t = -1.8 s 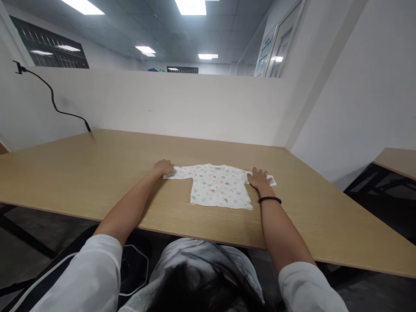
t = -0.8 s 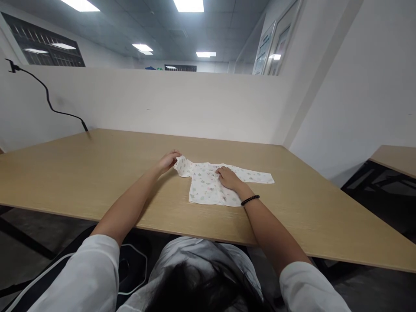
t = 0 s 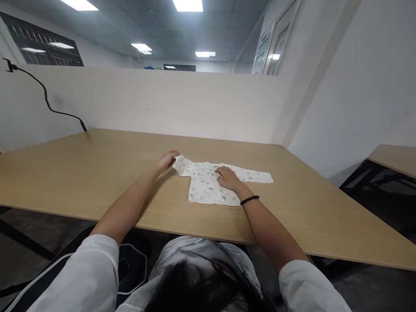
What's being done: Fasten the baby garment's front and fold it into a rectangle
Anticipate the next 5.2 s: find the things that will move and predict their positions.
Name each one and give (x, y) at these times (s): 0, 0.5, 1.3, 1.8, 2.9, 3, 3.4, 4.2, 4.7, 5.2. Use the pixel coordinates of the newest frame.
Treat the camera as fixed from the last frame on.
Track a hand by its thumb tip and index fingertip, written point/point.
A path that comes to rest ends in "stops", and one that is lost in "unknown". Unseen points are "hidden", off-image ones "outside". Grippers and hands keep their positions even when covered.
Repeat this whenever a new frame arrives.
white patterned baby shirt: (215, 184) (215, 183) (215, 184) (215, 183) (196, 164) (207, 164) (233, 171) (213, 183) (216, 185) (221, 186)
left hand: (181, 156)/(178, 156) (180, 156)/(177, 155) (180, 156)/(177, 155) (183, 154)/(180, 153) (195, 183)/(198, 173) (192, 192)/(198, 182) (180, 154)/(187, 152) (177, 166)/(177, 162) (177, 169)/(175, 165) (172, 169)/(166, 170)
right hand: (220, 178)/(215, 173) (220, 178)/(215, 173) (221, 176)/(215, 175) (212, 173)/(213, 160) (216, 118)/(202, 118) (237, 100)/(223, 95) (306, 106)/(312, 89) (271, 152)/(260, 150) (265, 175)/(265, 174) (271, 171)/(270, 172)

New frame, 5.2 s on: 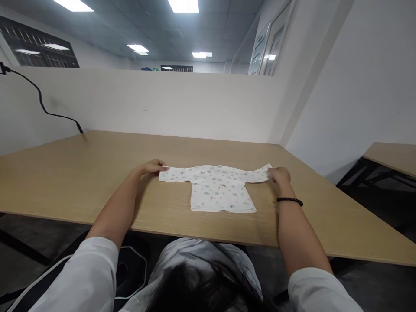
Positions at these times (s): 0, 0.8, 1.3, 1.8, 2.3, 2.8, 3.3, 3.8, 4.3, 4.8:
white patterned baby shirt: (220, 186) (220, 187) (208, 189) (207, 190) (207, 191) (208, 191) (207, 191) (208, 191) (208, 190) (209, 184)
left hand: (171, 171)/(164, 172) (172, 173)/(167, 175) (169, 154)/(168, 155) (195, 162)/(200, 161) (191, 173)/(192, 171) (188, 169)/(188, 170) (199, 180)/(201, 173) (186, 171)/(184, 171) (186, 170)/(184, 164) (184, 194)/(192, 186)
right hand: (269, 170)/(269, 172) (231, 164)/(230, 160) (216, 176)/(215, 173) (229, 164)/(225, 166) (214, 176)/(218, 181) (214, 173)/(216, 174) (207, 181)/(205, 174) (229, 173)/(231, 174) (230, 176)/(232, 174) (235, 197)/(229, 194)

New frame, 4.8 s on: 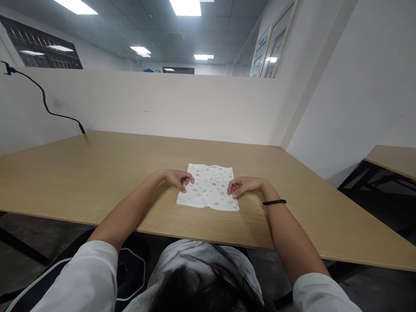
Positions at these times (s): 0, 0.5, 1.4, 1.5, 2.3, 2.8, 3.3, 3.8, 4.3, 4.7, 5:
white patterned baby shirt: (209, 185) (208, 183) (210, 185) (209, 184) (207, 185) (207, 185) (213, 181) (215, 182) (220, 183) (219, 182) (218, 178)
left hand: (185, 195)/(193, 187) (180, 200)/(187, 193) (185, 174)/(184, 173) (187, 170)/(186, 171) (204, 187)/(207, 176) (201, 186)/(201, 174) (200, 186)/(202, 176) (193, 178)/(194, 170) (196, 178)/(195, 175) (196, 173)/(193, 167) (197, 161)/(197, 162)
right hand: (236, 199)/(230, 196) (239, 206)/(231, 200) (240, 186)/(236, 180) (237, 179)/(234, 174) (212, 179)/(213, 170) (210, 182)/(211, 175) (217, 175)/(216, 168) (212, 181)/(210, 174) (195, 193)/(194, 190) (196, 194)/(195, 177) (207, 181)/(204, 168)

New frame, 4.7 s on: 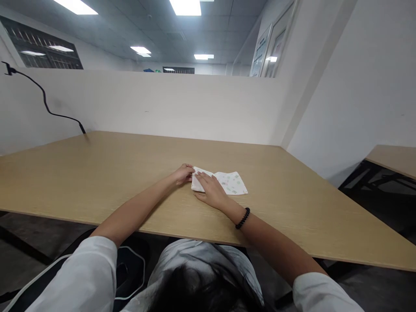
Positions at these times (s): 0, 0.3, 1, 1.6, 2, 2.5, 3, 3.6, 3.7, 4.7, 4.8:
white patterned baby shirt: (219, 182) (218, 177) (218, 167) (205, 181) (206, 182) (207, 183) (207, 183) (207, 183) (207, 183) (211, 191) (212, 193)
left hand: (196, 173)/(193, 167) (196, 161)/(197, 162) (197, 175)/(201, 170) (192, 169)/(191, 169) (187, 173)/(185, 171) (204, 184)/(202, 175) (203, 177)/(200, 168) (203, 181)/(196, 172) (199, 177)/(192, 172) (192, 179)/(191, 181) (195, 178)/(193, 180)
right hand: (196, 193)/(194, 177) (207, 181)/(204, 168) (239, 155)/(230, 151) (224, 175)/(224, 176) (230, 179)/(230, 175) (210, 181)/(216, 172) (213, 178)/(224, 169) (219, 180)/(224, 174) (222, 179)/(227, 174) (232, 183)/(233, 181) (231, 182)/(232, 180)

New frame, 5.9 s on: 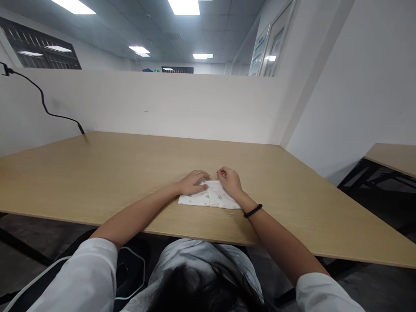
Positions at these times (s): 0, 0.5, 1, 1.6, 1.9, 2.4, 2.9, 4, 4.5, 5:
left hand: (209, 188)/(211, 180) (208, 175)/(213, 175) (204, 179)/(207, 178) (203, 186)/(208, 184) (204, 186)/(209, 184) (205, 186)/(210, 184) (204, 188)/(213, 190) (203, 187)/(210, 188) (202, 189)/(211, 187) (202, 189)/(211, 184)
right hand: (219, 172)/(218, 175) (213, 171)/(213, 173) (212, 181)/(213, 179) (213, 184)/(212, 183) (212, 185)/(211, 183) (211, 185)/(211, 183) (217, 185)/(211, 186) (220, 184)/(213, 185) (222, 184)/(214, 187) (224, 181)/(215, 182)

